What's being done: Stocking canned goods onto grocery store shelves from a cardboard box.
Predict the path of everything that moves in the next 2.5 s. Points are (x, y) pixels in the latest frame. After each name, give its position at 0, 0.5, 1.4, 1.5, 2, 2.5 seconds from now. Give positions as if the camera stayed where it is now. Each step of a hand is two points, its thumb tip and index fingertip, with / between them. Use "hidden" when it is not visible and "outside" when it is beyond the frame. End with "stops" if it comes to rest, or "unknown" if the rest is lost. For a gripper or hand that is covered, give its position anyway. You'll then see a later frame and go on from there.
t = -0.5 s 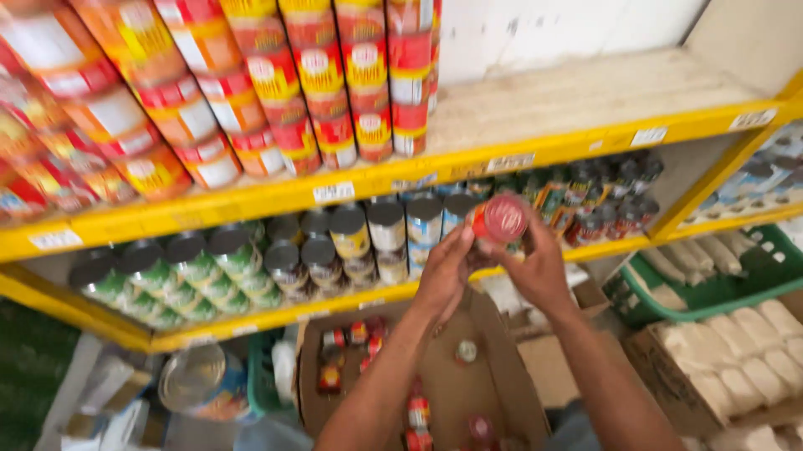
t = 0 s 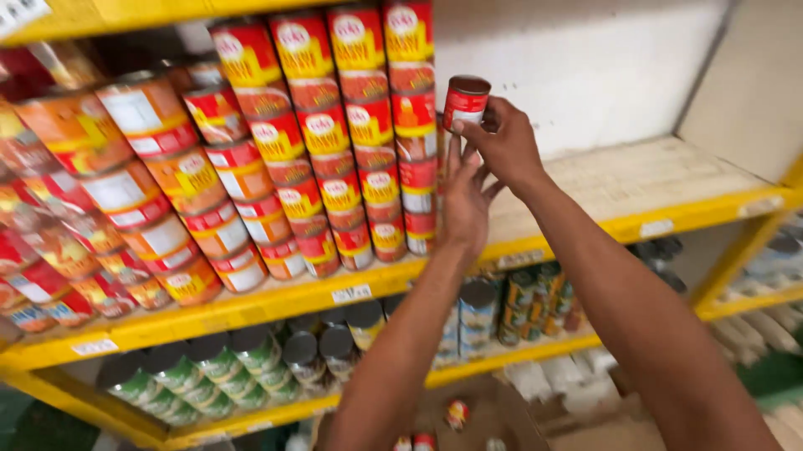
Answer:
small red can: (467, 104) (437, 102) hidden hidden hidden hidden
shallow cardboard box of cans: (462, 423) (449, 445) outside outside outside outside
left hand: (472, 158)/(464, 128) (444, 161)/(445, 143) outside outside outside outside
right hand: (458, 130)/(466, 109) (431, 124)/(438, 108) outside outside outside (570, 449)/(577, 426)

